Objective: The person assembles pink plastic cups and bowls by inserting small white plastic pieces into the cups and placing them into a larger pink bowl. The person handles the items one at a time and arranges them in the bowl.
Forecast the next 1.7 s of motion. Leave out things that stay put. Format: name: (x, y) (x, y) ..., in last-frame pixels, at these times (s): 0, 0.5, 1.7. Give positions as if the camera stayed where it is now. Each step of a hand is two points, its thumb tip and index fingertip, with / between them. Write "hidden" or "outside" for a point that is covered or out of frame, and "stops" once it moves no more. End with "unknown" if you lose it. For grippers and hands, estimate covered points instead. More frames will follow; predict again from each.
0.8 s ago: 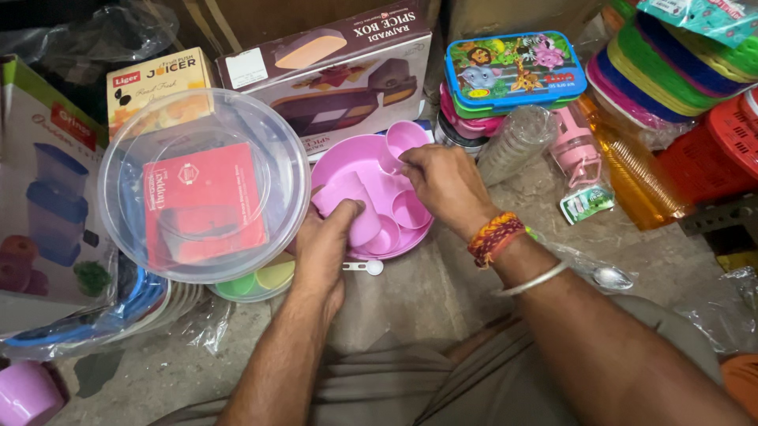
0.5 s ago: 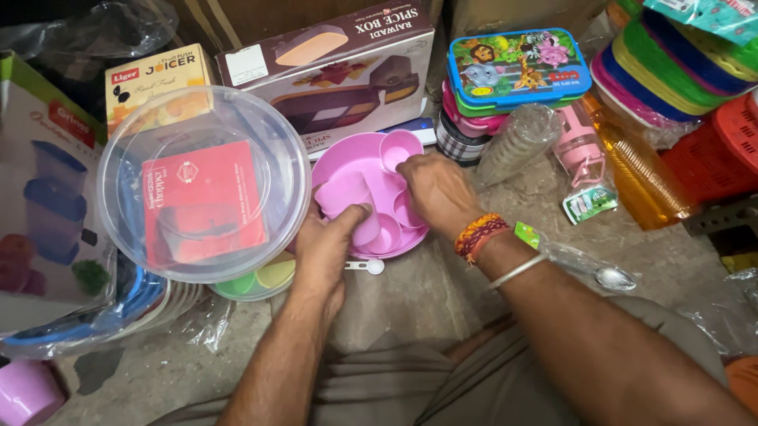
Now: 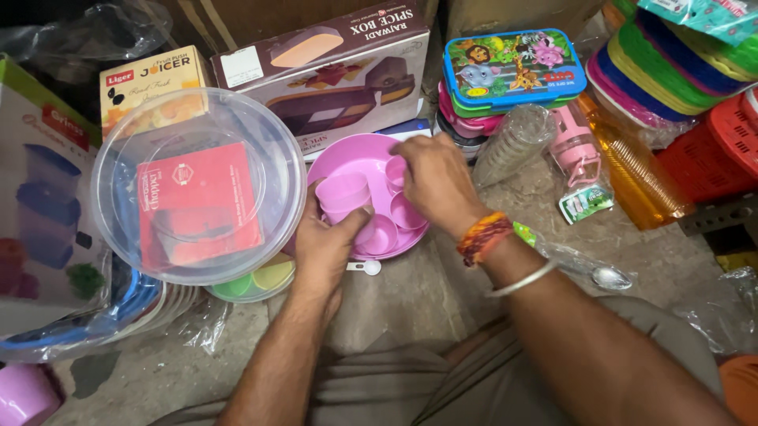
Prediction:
stack of pink plastic cups: (343, 198) (358, 193) (373, 195)
left hand: (369, 210)/(343, 175) (381, 211)/(333, 179) (341, 177)/(367, 179)
right hand: (406, 170)/(390, 153) (378, 165)/(374, 157) (393, 154)/(382, 160)

